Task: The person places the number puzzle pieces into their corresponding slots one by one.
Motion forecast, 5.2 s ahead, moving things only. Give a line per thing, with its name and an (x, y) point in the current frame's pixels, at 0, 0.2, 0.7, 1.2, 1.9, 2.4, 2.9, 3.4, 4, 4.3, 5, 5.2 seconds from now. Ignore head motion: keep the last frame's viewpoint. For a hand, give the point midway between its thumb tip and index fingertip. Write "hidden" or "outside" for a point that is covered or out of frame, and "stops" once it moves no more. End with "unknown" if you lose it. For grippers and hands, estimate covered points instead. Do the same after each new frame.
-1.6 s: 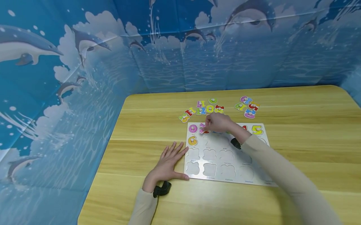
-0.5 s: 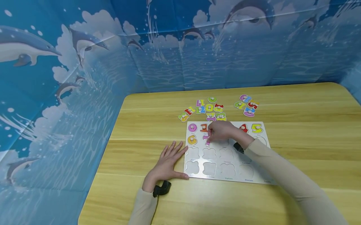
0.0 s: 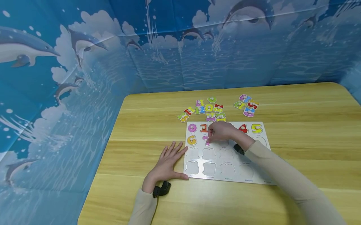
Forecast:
yellow number 8 piece: (209, 108) (209, 108) (209, 108) (208, 109) (208, 109) (211, 112) (220, 134) (223, 141) stops
right hand: (215, 140) (215, 140) (214, 112) (215, 108) (215, 110) (217, 113) (226, 134) (229, 142) (229, 142) (229, 142) (229, 142) (227, 138)

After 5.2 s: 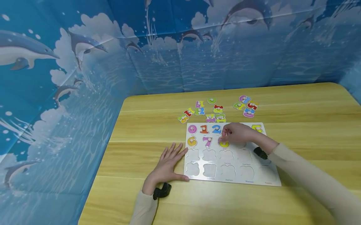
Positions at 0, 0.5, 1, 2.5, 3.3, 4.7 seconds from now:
green number 9 piece: (212, 101) (212, 101) (209, 101) (232, 131) (240, 141) (241, 142)
right hand: (227, 138) (218, 102) (217, 103) (238, 131) (246, 142) (249, 99)

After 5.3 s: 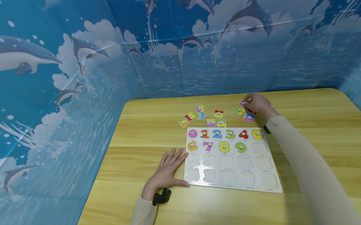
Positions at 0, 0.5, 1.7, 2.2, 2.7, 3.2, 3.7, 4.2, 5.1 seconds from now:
blue and pink number 10 piece: (244, 104) (244, 103) (260, 146) stops
right hand: (249, 104) (250, 102) (266, 146) (265, 148) (265, 148) (263, 146) (213, 118) (195, 115) (195, 115)

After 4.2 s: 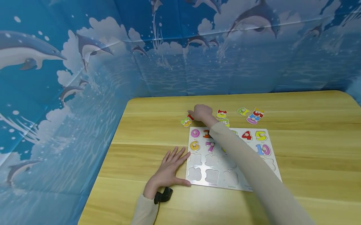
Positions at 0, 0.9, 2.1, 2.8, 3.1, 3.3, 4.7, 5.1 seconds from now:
yellow and red number 11 piece: (191, 117) (190, 115) (195, 158) stops
right hand: (198, 115) (198, 115) (202, 158) (200, 160) (200, 160) (200, 160) (207, 115) (209, 116)

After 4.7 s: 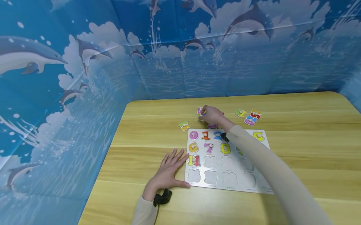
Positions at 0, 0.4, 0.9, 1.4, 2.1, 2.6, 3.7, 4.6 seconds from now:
green and blue number 12 piece: (201, 117) (200, 117) (199, 118) (209, 138) (209, 158) (207, 158) (207, 160) (210, 160)
right hand: (206, 117) (207, 118) (208, 118) (217, 139) (216, 159) (215, 158) (215, 160) (226, 127)

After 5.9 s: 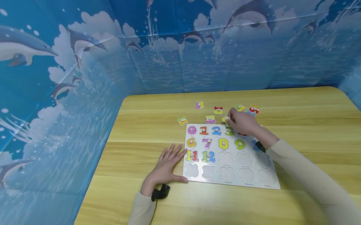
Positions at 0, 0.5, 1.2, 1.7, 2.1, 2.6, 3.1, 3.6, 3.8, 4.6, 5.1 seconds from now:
yellow and green number 13 piece: (226, 120) (225, 138) (225, 156) stops
pink and yellow number 14 piece: (210, 119) (210, 119) (210, 119) (210, 119) (210, 119) (210, 119) (209, 119) (209, 119) (209, 119) (233, 143) (242, 157)
right hand: (234, 120) (234, 140) (233, 157) (230, 158) (230, 158) (217, 121) (215, 120) (215, 119) (217, 118) (241, 144) (250, 157)

